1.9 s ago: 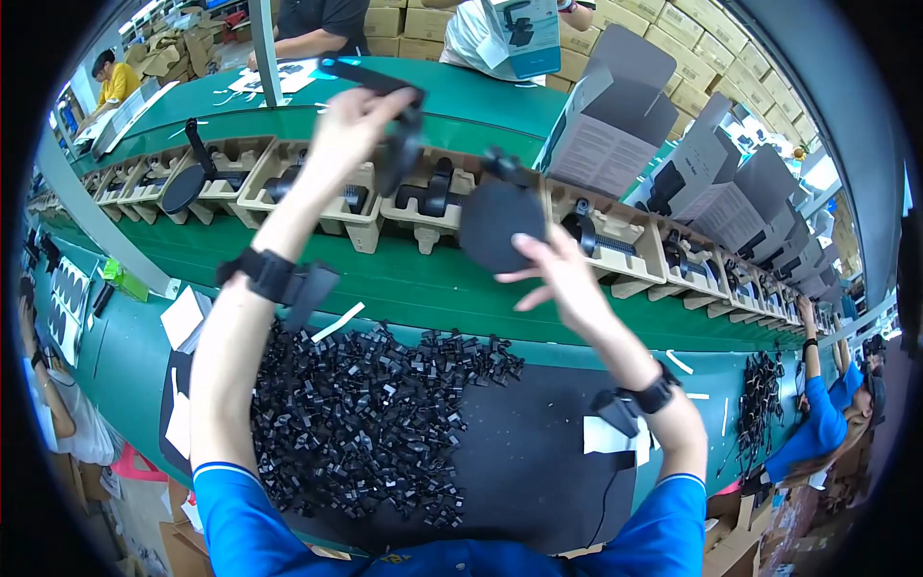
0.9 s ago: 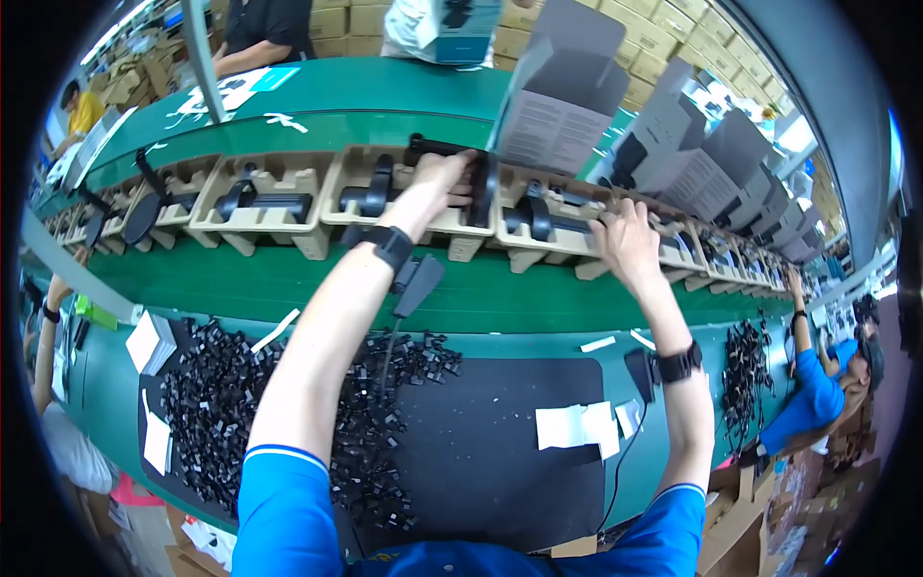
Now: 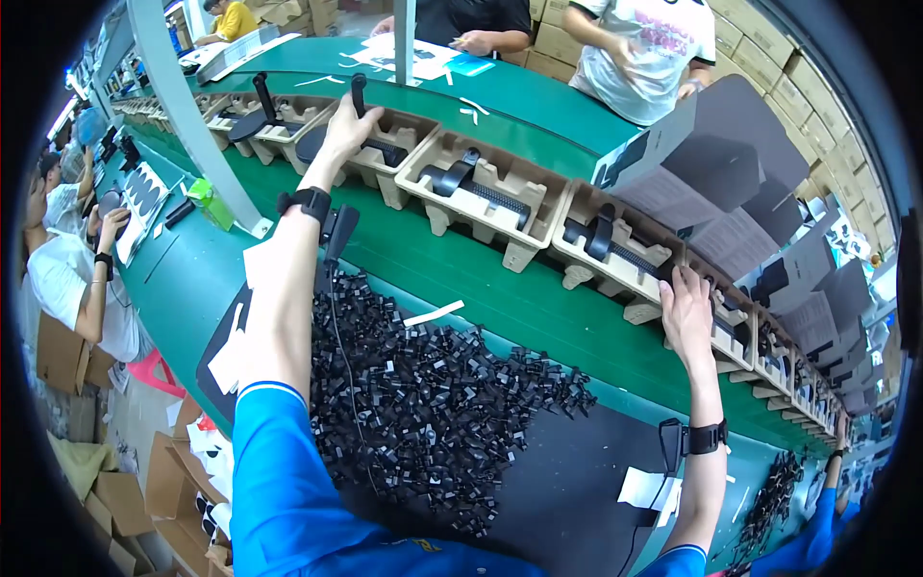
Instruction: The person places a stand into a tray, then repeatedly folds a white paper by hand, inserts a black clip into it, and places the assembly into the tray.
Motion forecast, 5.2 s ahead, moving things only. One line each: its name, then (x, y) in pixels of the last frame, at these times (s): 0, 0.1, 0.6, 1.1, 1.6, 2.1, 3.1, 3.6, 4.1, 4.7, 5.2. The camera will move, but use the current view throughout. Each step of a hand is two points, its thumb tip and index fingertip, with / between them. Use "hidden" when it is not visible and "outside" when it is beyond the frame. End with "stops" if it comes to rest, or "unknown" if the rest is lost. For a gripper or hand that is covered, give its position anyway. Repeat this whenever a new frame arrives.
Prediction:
black stand with round base: (668, 268) (674, 274) hidden hidden hidden hidden (726, 329) stops
black stand with round base: (317, 140) (334, 133) (548, 179) (582, 207) (583, 218) stops
stack of white paper sleeves: (228, 364) (228, 364) (228, 364) (228, 364) (245, 342) (252, 339) (534, 449) (511, 456) (479, 472) (396, 471) (436, 454)
folded white paper packet: (687, 498) (687, 498) (687, 498) (687, 498) (687, 498) (687, 498) (687, 498) (687, 498) (687, 498) (687, 498) (647, 476)
left hand: (371, 113)/(354, 95) (395, 108)/(384, 95) (530, 116)/(528, 123) (218, 254)/(216, 212) (252, 364)/(235, 308) (239, 368)/(225, 289) (510, 483)/(494, 391) (513, 467)/(531, 445) (481, 490)/(498, 468) (422, 512)/(429, 464) (458, 489)/(462, 438)
right hand: (668, 290)/(682, 273) (668, 291)/(684, 269) (547, 196)/(582, 164) (557, 211)/(580, 206) (572, 226)/(586, 216) (525, 344)/(528, 300) (532, 472)/(544, 450) (518, 472)/(525, 445) (496, 514)/(499, 495) (684, 472)/(684, 462) (648, 479)/(659, 482)

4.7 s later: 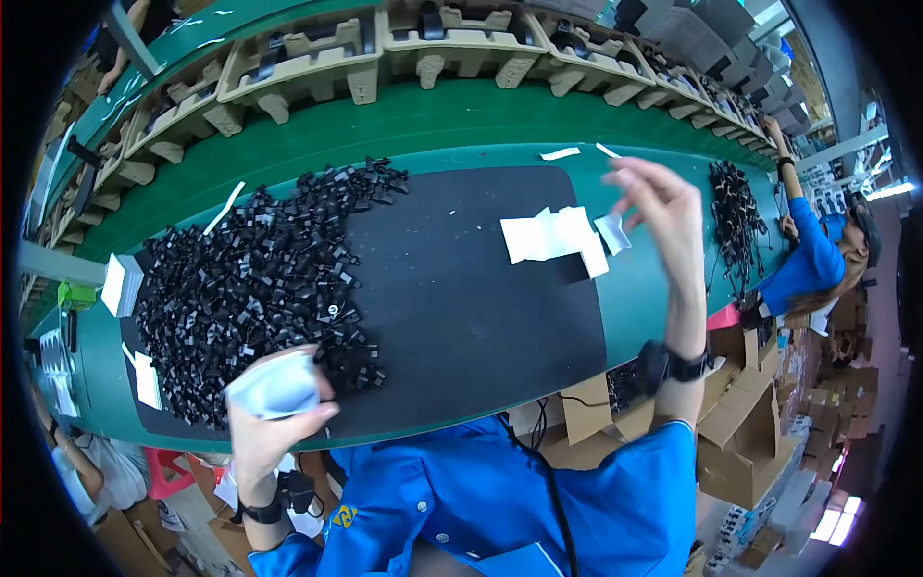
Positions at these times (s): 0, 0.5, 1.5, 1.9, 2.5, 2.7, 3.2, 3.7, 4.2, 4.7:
stack of white paper sleeves: (274, 387) (300, 325) (227, 325) (206, 339) (251, 340) (233, 339) (247, 310) (238, 318) (254, 360) (213, 412)
folded white paper packet: (613, 232) (602, 244) (642, 63) hidden hidden hidden hidden hidden hidden hidden
folded white paper packet: (594, 258) (594, 258) (594, 258) (594, 258) (598, 291) (619, 307) (573, 30) hidden hidden hidden
left hand: (336, 418)/(313, 357) (345, 367)/(319, 305) (269, 347)/(235, 308) (248, 354)/(214, 320) (284, 357)/(258, 313) (272, 354)/(249, 313) (302, 341)/(273, 292) (296, 343)/(268, 295) (316, 367)/(266, 296) (282, 408)/(230, 352)
right hand: (628, 203)/(620, 193) (605, 246)/(621, 246) (641, 63)/(648, 62) (622, 128)/(623, 102) (596, 294)/(600, 274) (615, 299)/(613, 280) (583, 38)/(592, 35) (577, 38)/(584, 30) (421, 289)/(390, 275) (373, 299)/(359, 281)

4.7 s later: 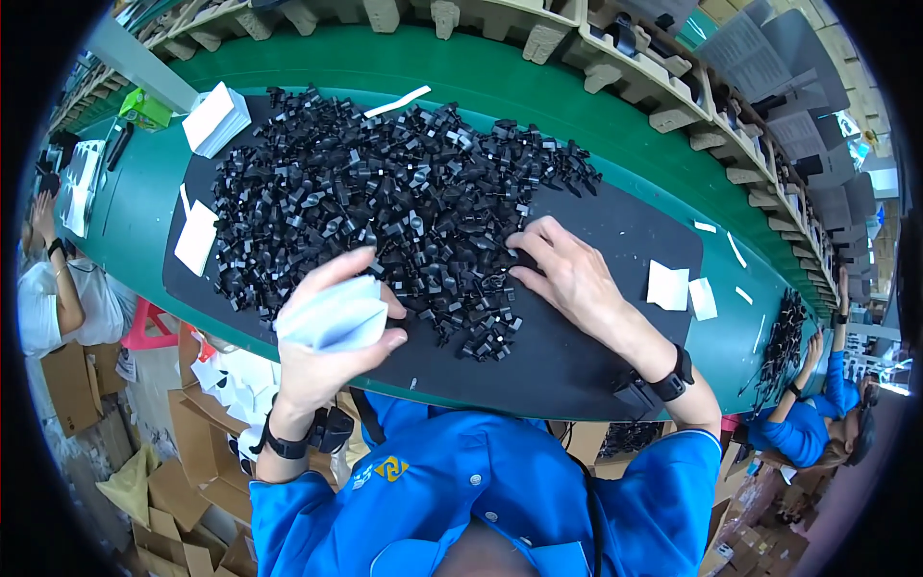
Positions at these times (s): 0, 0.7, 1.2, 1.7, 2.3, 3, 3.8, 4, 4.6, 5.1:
stack of white paper sleeves: (335, 316) (366, 295) (465, 324) (461, 359) (405, 334) (484, 294) (520, 340) (539, 329) (426, 198) (320, 199)
folded white paper packet: hidden hidden hidden hidden (491, 342) (547, 346) (548, 369) (578, 363) (749, 122) hidden
small black clip: hidden (504, 283) (513, 342) hidden hidden hidden hidden hidden hidden hidden
left hand: (400, 338)/(366, 247) (420, 328)/(401, 242) (481, 351)/(501, 259) (499, 382)/(508, 286) (485, 371)/(416, 225) (526, 337)/(496, 228) (531, 356)/(534, 256) (554, 343)/(559, 250) (448, 184)/(405, 125) (352, 194)/(351, 151)
right hand: (524, 266)/(522, 242) (514, 290)/(511, 269) (529, 353)/(524, 318) (549, 401)/(497, 367) (548, 395)/(539, 337) (595, 343)/(569, 332) (566, 366)/(579, 357) (593, 361)/(608, 350) (752, 123)/(760, 128) (740, 114)/(752, 113)

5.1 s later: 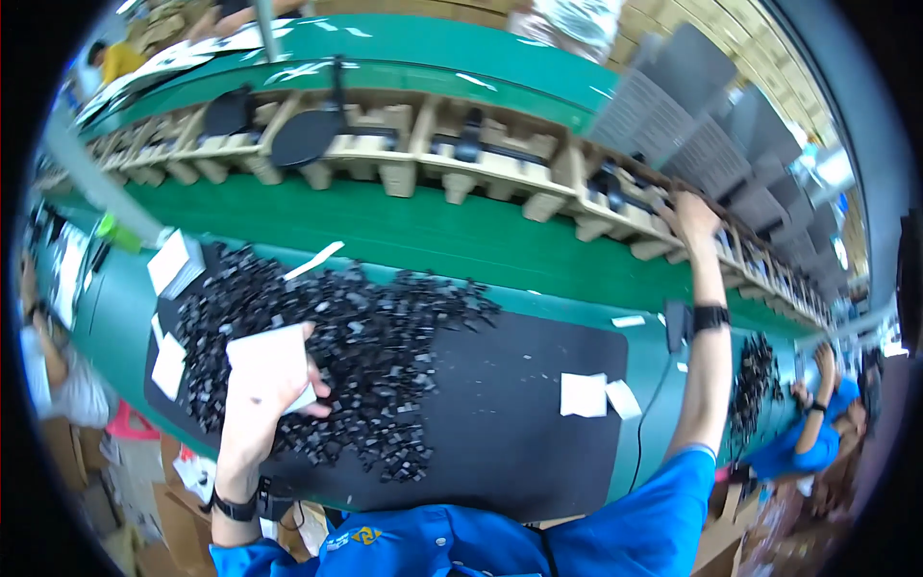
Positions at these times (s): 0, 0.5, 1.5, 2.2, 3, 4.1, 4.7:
black stand with round base: (307, 136) (334, 131) (512, 113) (563, 148) (604, 180) hidden hidden
black stand with round base: (228, 114) (228, 114) (275, 107) (439, 118) (479, 150) stops
stack of white paper sleeves: (271, 366) (171, 112) (260, 60) (402, 90) (376, 118) (364, 424) (374, 417)
left hand: (293, 367)/(293, 323) (194, 125)/(188, 111) (288, 37)/(286, 41) (418, 56)/(416, 64) (408, 109)/(405, 109) (389, 440)/(400, 406) (384, 430)/(406, 404)
right hand: (664, 204)/(678, 198) (334, 133)/(362, 143) (539, 107)/(553, 94) (542, 171)/(559, 130) (484, 123)/(498, 120) (391, 451)/(353, 391) (420, 437)/(387, 415)

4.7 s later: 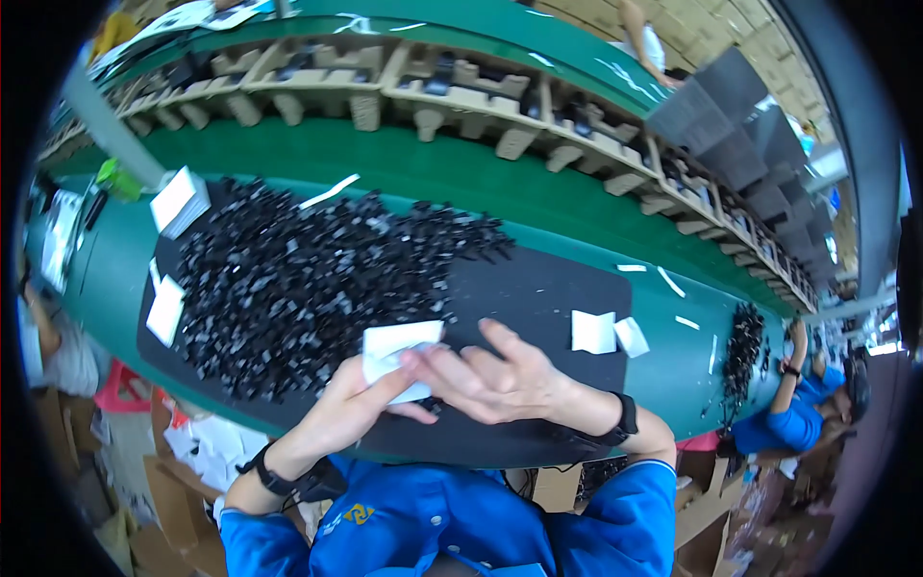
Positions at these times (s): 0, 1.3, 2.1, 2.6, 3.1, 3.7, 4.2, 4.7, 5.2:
stack of white paper sleeves: (399, 356) (375, 405) (400, 403) (410, 387) (378, 397) (387, 364) (448, 368) (319, 282) (379, 408)
folded white paper packet: hidden hidden hidden hidden (456, 399) (454, 396) (489, 398) (680, 175) hidden
small black clip: hidden (449, 323) (415, 406) hidden hidden hidden hidden hidden hidden
left hand: (410, 370)/(431, 344) (410, 430)/(407, 374) (419, 412)/(429, 356) (432, 401)/(425, 314) (418, 411)/(382, 310) (434, 392)/(420, 323) (462, 378)/(469, 326) (345, 272)/(343, 258) (378, 395)/(395, 368)
right hand: (444, 379)/(415, 354) (468, 330)/(455, 311) (452, 419)/(436, 400) (463, 416)/(454, 395) (454, 415)/(447, 382) (498, 406)/(473, 384) (510, 391)/(519, 380) (683, 172)/(694, 176) (537, 176)/(529, 147)

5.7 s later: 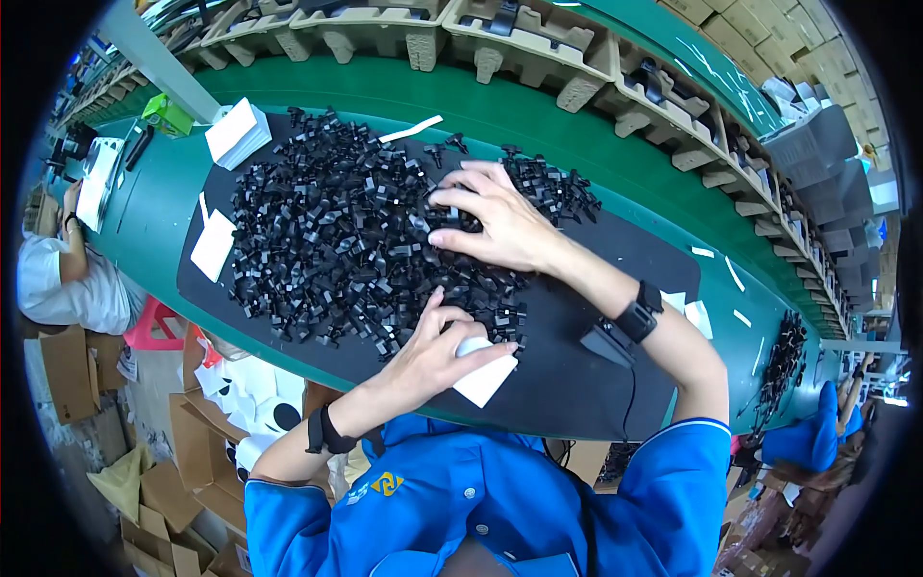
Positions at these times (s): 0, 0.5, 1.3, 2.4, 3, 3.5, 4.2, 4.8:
stack of white paper sleeves: (483, 372) (496, 365) (503, 182) (513, 122) (454, 286) (461, 268) (467, 360) (428, 319)
pile of black clips: (368, 238) (414, 263) (467, 278) (366, 237) stops
left hand: (469, 365)/(510, 348) (479, 366)/(520, 340) (474, 205)/(506, 174) (499, 157)/(500, 131) (497, 320)/(500, 267) (484, 302)/(502, 267) (480, 398)/(499, 350) (461, 354)/(475, 301)
right hand: (444, 240)/(438, 200) (542, 198)/(539, 161) (591, 187)/(583, 160) (574, 198)/(566, 187) (559, 262)/(549, 235) (484, 309)/(473, 266) (518, 363)/(500, 346) (557, 236)/(563, 228)

